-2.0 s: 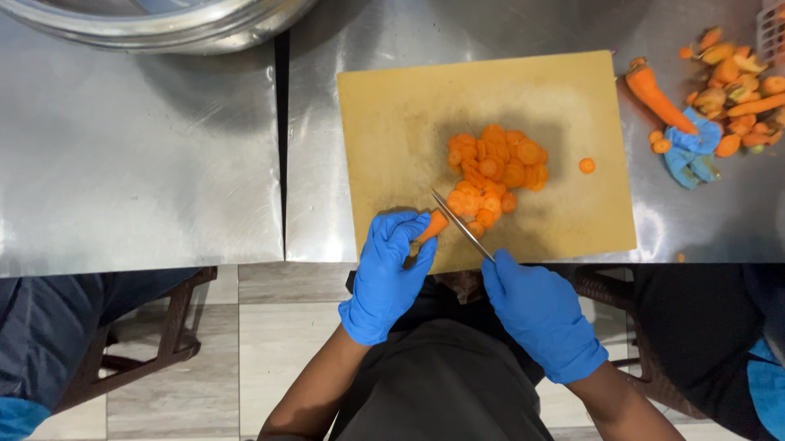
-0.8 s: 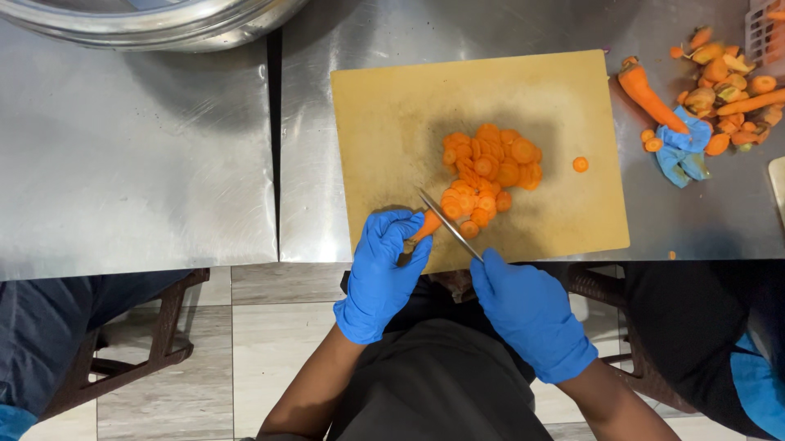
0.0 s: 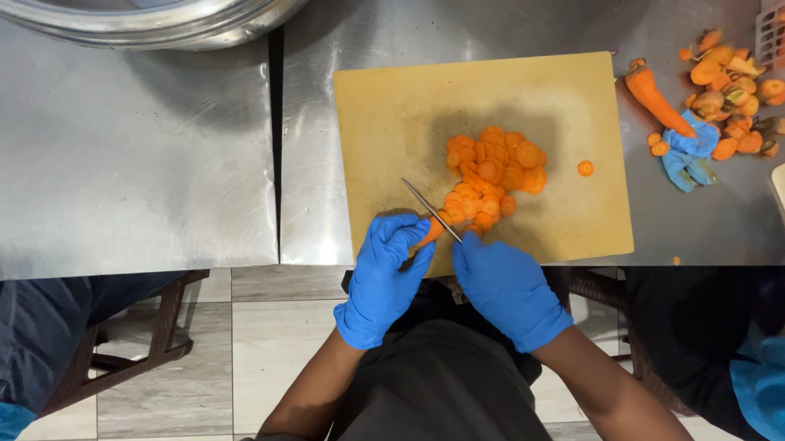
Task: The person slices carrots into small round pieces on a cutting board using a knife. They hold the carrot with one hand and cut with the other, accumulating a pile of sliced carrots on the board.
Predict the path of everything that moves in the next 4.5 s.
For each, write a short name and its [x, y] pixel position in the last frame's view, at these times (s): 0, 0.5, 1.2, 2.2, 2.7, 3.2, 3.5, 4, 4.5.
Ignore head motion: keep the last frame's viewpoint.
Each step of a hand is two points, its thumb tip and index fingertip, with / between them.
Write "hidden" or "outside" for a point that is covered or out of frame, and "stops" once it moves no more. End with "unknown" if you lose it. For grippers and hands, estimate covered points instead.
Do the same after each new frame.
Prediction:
steel kitchen knife: [440, 219] [459, 235] [441, 218] [429, 216] [468, 230] [465, 232] [459, 224] [463, 230] [440, 211]
right hand: [460, 253]/[474, 250] [476, 271]/[494, 276] [463, 253]/[475, 251] [457, 256]/[466, 247] [484, 265]/[501, 270] [482, 264]/[499, 272] [476, 259]/[492, 263] [482, 264]/[501, 273] [461, 244]/[475, 246]

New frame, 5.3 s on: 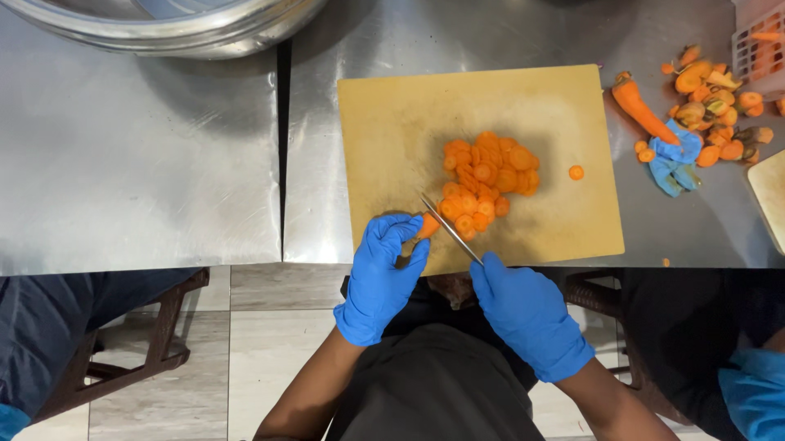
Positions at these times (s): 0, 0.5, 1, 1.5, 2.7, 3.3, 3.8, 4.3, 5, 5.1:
steel kitchen knife: [459, 238] [448, 230] [463, 236] [452, 237] [457, 243] [462, 248] [459, 247] [458, 244] [449, 234] [436, 220]
right hand: [475, 272]/[492, 279] [465, 262]/[482, 266] [479, 271]/[496, 276] [467, 270]/[482, 269] [472, 275]/[490, 283] [477, 274]/[493, 278] [474, 279]/[492, 284] [473, 277]/[490, 280] [463, 266]/[481, 271] [455, 251]/[471, 253]

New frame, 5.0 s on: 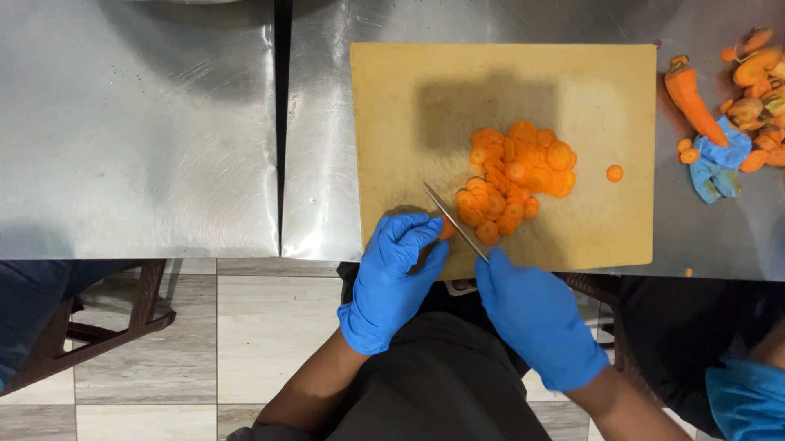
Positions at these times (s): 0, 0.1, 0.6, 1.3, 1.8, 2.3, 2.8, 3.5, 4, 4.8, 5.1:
steel kitchen knife: [465, 233] [451, 216] [480, 244] [448, 217] [481, 240] [474, 228] [494, 214] [476, 235] [523, 195] [473, 220] [473, 220]
short carrot end piece: [445, 228] [446, 229] [445, 234] [445, 232] [442, 230] [441, 224] [447, 215] [428, 201] [439, 206] stops
pile of carrot slices: [515, 174] [515, 174] [515, 174] [515, 174] [515, 174] [515, 174] [515, 174] [517, 175] [534, 162] stops
left hand: [445, 246]/[437, 223] [445, 246]/[437, 223] [444, 250]/[439, 227] [444, 248]/[437, 227] [441, 248]/[438, 224] [437, 240]/[433, 214] [447, 228]/[439, 205] [432, 214]/[421, 190] [438, 220]/[428, 199] stops
right hand: [478, 269]/[497, 275] [471, 253]/[487, 255] [496, 277]/[514, 282] [467, 256]/[483, 258] [495, 273]/[511, 277] [483, 261]/[499, 260] [505, 252]/[516, 243] [489, 290]/[498, 281] [530, 232]/[542, 235] [486, 267]/[497, 250] [488, 265]/[497, 258]

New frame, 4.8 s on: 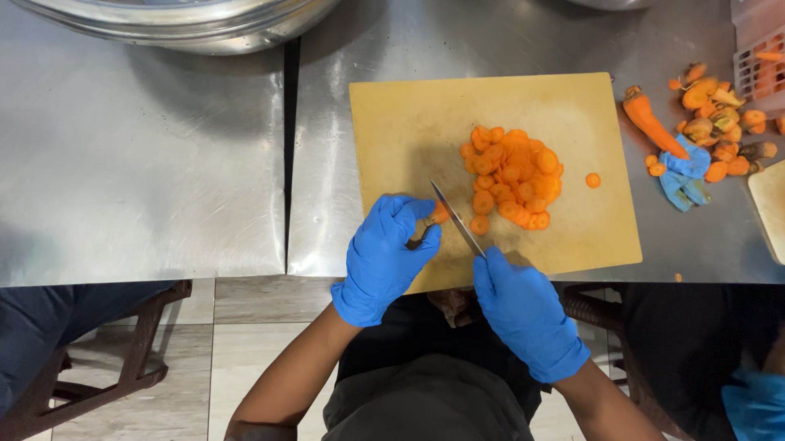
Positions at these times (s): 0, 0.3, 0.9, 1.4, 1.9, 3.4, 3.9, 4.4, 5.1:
steel kitchen knife: [465, 230] [464, 230] [455, 223] [472, 239] [465, 236] [455, 226] [470, 239] [462, 238] [441, 211]
right hand: [480, 273]/[489, 257] [481, 272]/[490, 264] [471, 260]/[485, 264] [488, 276]/[499, 276] [479, 273]/[493, 277] [472, 266]/[483, 262] [489, 281]/[497, 277] [474, 271]/[487, 276] [471, 262]/[471, 257]

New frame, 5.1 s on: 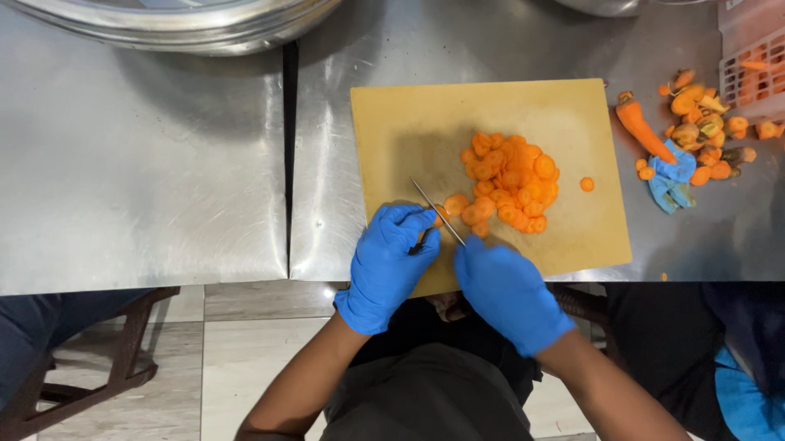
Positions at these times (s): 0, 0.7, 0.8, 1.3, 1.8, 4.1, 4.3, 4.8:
steel kitchen knife: [445, 222] [598, 171] [585, 172] [588, 207] stops
short carrot end piece: [437, 219] [436, 220] [438, 220] [545, 238] hidden hidden hidden hidden
left hand: [435, 235]/[431, 216] [437, 233]/[436, 204] [437, 234]/[435, 206] [547, 260]/[563, 221] [397, 214]/[381, 174] unknown
right hand: [475, 272]/[475, 266] [600, 209]/[607, 198] [583, 207]/[598, 186] [552, 239]/[548, 216] [752, 72]/[759, 53] [737, 103]/[776, 91] [728, 105]/[744, 95] [616, 245]/[607, 229]

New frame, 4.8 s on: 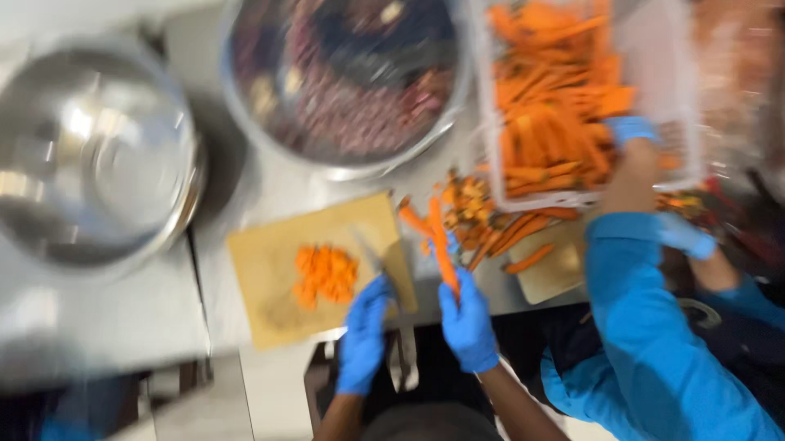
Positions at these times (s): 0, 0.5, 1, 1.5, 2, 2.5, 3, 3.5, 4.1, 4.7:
steel kitchen knife: [374, 263] [407, 233] [417, 226] [360, 271] [342, 282] [341, 281] [334, 275] [343, 269] [357, 268] [339, 283]
long whole carrot: [443, 249] [278, 266] [263, 252] [276, 274] [279, 287] [278, 292] [278, 292] [274, 293] [275, 292] [286, 305]
pile of carrot slices: [325, 274] [325, 274] [325, 274] [362, 230] stops
left hand: [372, 311]/[373, 288] [289, 275]/[276, 264] [270, 256]/[248, 235] [298, 270]/[292, 248] [314, 276]/[309, 262] [313, 277]/[307, 261] [313, 277]/[306, 263] [309, 275]/[300, 259] [313, 276]/[305, 262] [321, 285]/[319, 270]
right hand: [443, 286]/[447, 271] [416, 270]/[425, 247] [446, 246]/[447, 234] [388, 284]/[396, 272] [368, 297]/[376, 297] [367, 302]/[378, 306] [362, 296]/[371, 285] [373, 276]/[373, 261] [384, 280]/[392, 274] [371, 305]/[379, 306]

